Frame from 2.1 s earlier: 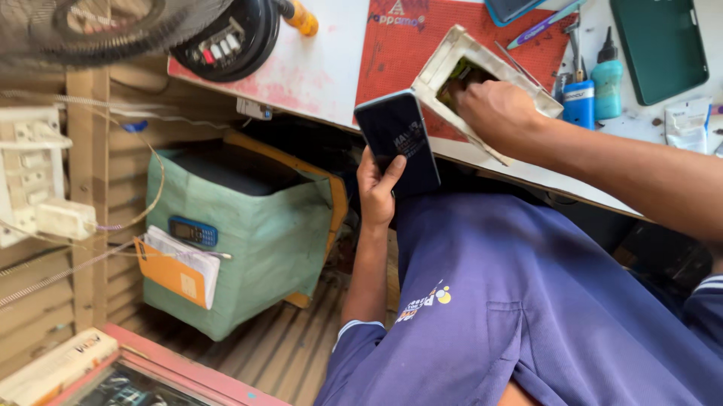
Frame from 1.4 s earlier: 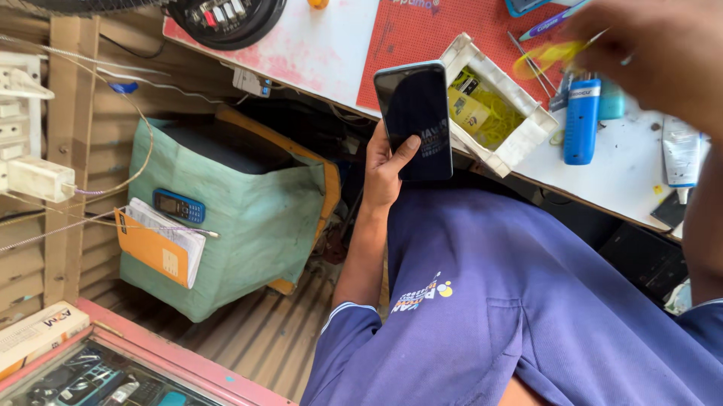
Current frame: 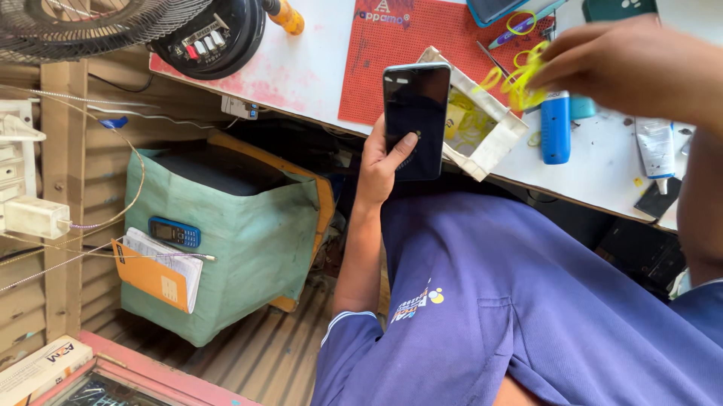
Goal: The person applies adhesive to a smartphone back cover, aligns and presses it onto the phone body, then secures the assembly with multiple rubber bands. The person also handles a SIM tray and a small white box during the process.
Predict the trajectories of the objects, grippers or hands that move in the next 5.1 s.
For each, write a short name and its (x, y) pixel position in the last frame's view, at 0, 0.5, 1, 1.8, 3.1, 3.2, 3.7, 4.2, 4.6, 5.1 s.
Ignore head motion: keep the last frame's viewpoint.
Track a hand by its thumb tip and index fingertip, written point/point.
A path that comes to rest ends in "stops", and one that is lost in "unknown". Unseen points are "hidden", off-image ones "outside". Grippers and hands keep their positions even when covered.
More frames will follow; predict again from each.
smartphone with black screen and pale back: (415, 122) (361, 114) (339, 137) (440, 128) (568, 101) (606, 128) (570, 154) (566, 166) (527, 228) (528, 244)
small white open box: (472, 116) (447, 106) (394, 66) stops
large bunch of yellow rubber bands: (520, 82) (533, 48) stops
yellow rubber band: (521, 23) (521, 23) (477, 4) (622, 67) hidden hidden outside hidden outside (707, 242)
left hand: (411, 135)/(411, 110) (364, 129)/(356, 104) (346, 151)/(321, 121) (438, 148)/(427, 136) (556, 127)/(558, 72) (563, 142)/(572, 102) (546, 164)/(554, 140) (533, 179)/(538, 151) (514, 239)/(520, 207) (513, 258)/(521, 224)
right hand: (549, 89)/(533, 87) (479, 133)/(494, 102) (465, 38)/(462, 33) (544, 94)/(598, 28) (576, 184)/(616, 109) (595, 193)/(645, 115) (602, 170)/(617, 141) (612, 155)/(650, 136) (568, 188)/(580, 175) (566, 211)/(578, 194)

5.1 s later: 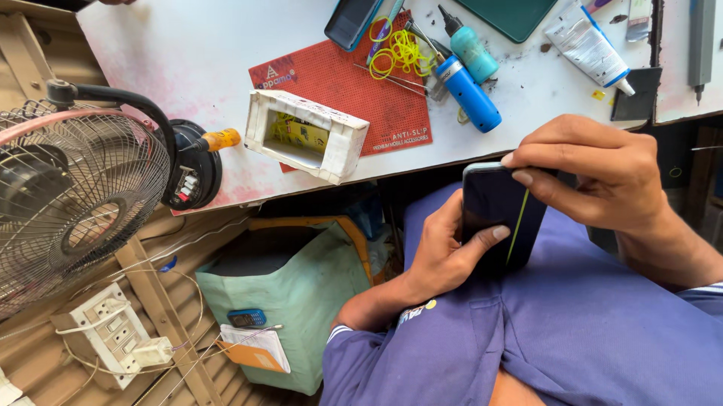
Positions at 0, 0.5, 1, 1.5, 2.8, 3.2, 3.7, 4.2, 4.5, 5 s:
smartphone with black screen and pale back: (505, 217) (511, 233) (499, 239) (498, 229) (451, 138) (438, 133) (437, 136) (413, 167) (390, 159) (383, 152)
yellow rubber band: (519, 223) (523, 241) (515, 245) (513, 227) (462, 132) (449, 127) (447, 128) (398, 163) (378, 170) (372, 162)
yellow rubber band: hidden hidden hidden hidden hidden hidden hidden (385, 27) (393, 20) (408, 17)
left hand: (506, 231)/(500, 194) (499, 217)/(493, 194) (502, 214)/(501, 195) (485, 208)/(485, 190) (415, 116)/(399, 89) (400, 112)/(385, 89) (393, 119)/(377, 100) (403, 205)/(391, 164) (409, 177)/(380, 141) (396, 158)/(369, 135)
right hand: (519, 172)/(515, 155) (531, 201)/(526, 187) (525, 194)/(520, 188) (550, 182)/(536, 181) (503, 194)/(496, 144) (498, 185)/(498, 140) (506, 176)/(497, 138) (440, 114)/(429, 97) (412, 23)/(410, 16) (426, 19)/(423, 3)

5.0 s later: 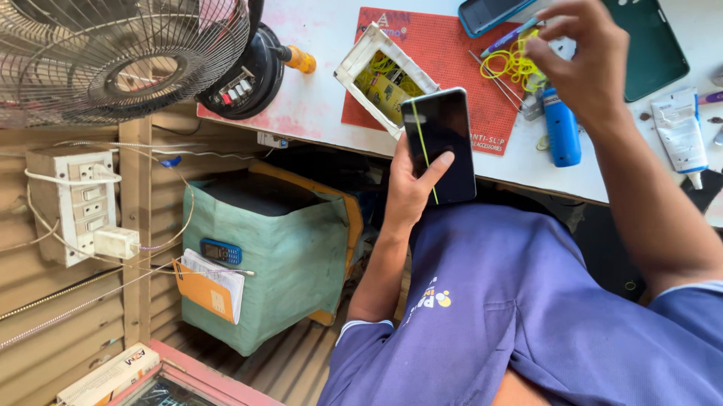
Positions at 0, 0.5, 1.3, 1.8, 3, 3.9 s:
smartphone with black screen and pale back: (439, 148) (467, 147) (491, 37) (566, 119) (530, 177) (521, 182)
yellow rubber band: (425, 152) (453, 135) (494, 120) (532, 106) (515, 185) (508, 196)
yellow rubber band: (531, 34) (517, 105) (596, 176) (605, 133) (534, 175) (530, 183)
left hand: (450, 158)/(434, 126) (476, 154)/(465, 130) (467, 40)/(494, 32) (565, 144)/(558, 94) (495, 162)/(494, 140) (505, 171)/(505, 148)
right hand: (538, 46)/(545, 30) (512, 121)/(539, 46) (670, 237)/(693, 253) (556, 187)/(581, 138) (548, 201)/(567, 182) (536, 206)/(545, 182)

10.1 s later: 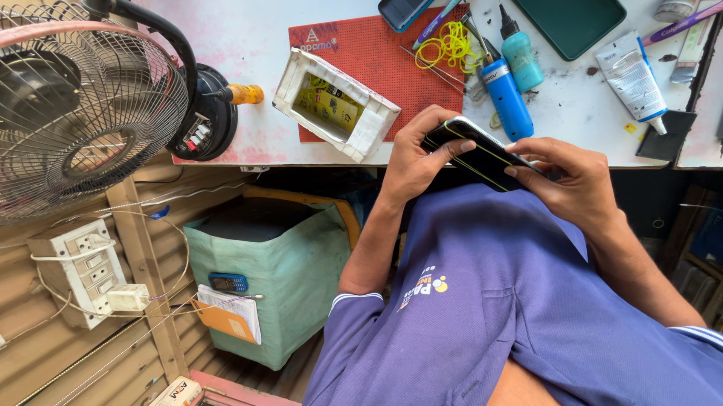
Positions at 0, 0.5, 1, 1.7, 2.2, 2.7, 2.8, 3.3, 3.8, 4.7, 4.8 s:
smartphone with black screen and pale back: (479, 155) (479, 154) (482, 161) (481, 178) (482, 179) (484, 181) (489, 178) (496, 158) (490, 157) (557, 149) (557, 150)
yellow rubber band: (474, 171) (474, 171) (473, 176) (470, 189) (471, 189) (472, 191) (477, 186) (488, 138) (482, 136) (540, 143) (540, 144)
yellow rubber band: (488, 152) (488, 153) (492, 166) (492, 188) (493, 189) (497, 190) (499, 182) (485, 171) (479, 171) (562, 152) (563, 153)
left hand: (473, 146)/(465, 127) (473, 145)/(465, 126) (471, 154)/(467, 135) (480, 169)/(482, 146) (482, 169)/(484, 147) (481, 170)/(486, 145) (482, 167)/(486, 128) (492, 197)/(468, 105) (484, 200)/(462, 105) (424, 53)/(425, 29) (422, 54)/(424, 29)
right hand: (511, 171)/(510, 145) (512, 170)/(510, 144) (515, 169)/(486, 153) (507, 184)/(460, 181) (507, 183)/(460, 181) (514, 184)/(464, 182) (512, 185)/(467, 173) (495, 199)/(515, 126) (488, 198)/(510, 123) (575, 167)/(535, 140) (576, 166)/(535, 138)

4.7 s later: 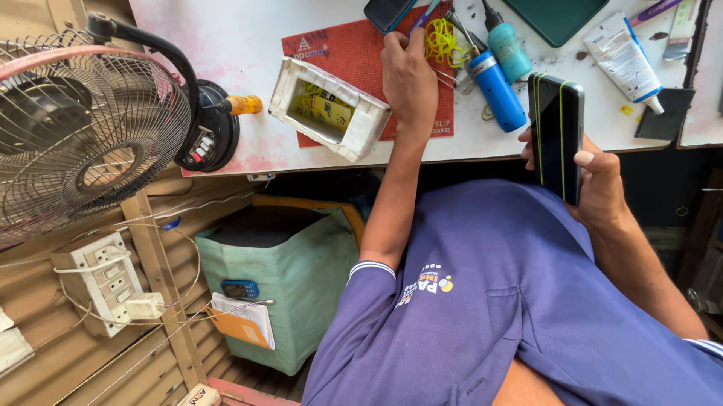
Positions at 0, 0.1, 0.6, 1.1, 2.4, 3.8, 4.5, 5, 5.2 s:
smartphone with black screen and pale back: (556, 138) (556, 139) (560, 129) (560, 130) (517, 120) (422, 97) (450, 98) (441, 112) (429, 110)
yellow rubber band: (539, 133) (538, 134) (541, 123) (540, 126) (497, 122) (416, 123) (439, 115) (445, 130) (436, 137)
yellow rubber band: (561, 140) (562, 141) (568, 131) (568, 133) (526, 121) (419, 117) (439, 110) (447, 125) (437, 133)
left hand: (418, 53)/(417, 29) (416, 54)/(416, 29) (429, 55)/(423, 45) (439, 80)/(435, 66) (502, 117)/(474, 60) (403, 90)/(388, 79) (440, 95)/(413, 90) (429, 90)/(403, 79) (407, 89)/(384, 62)
right hand: (574, 154)/(534, 130) (576, 153)/(533, 128) (587, 140)/(537, 113) (590, 138)/(536, 111) (555, 122)/(511, 112) (575, 78)/(567, 79) (483, 126)/(483, 111) (474, 148)/(477, 137) (466, 162)/(469, 153)

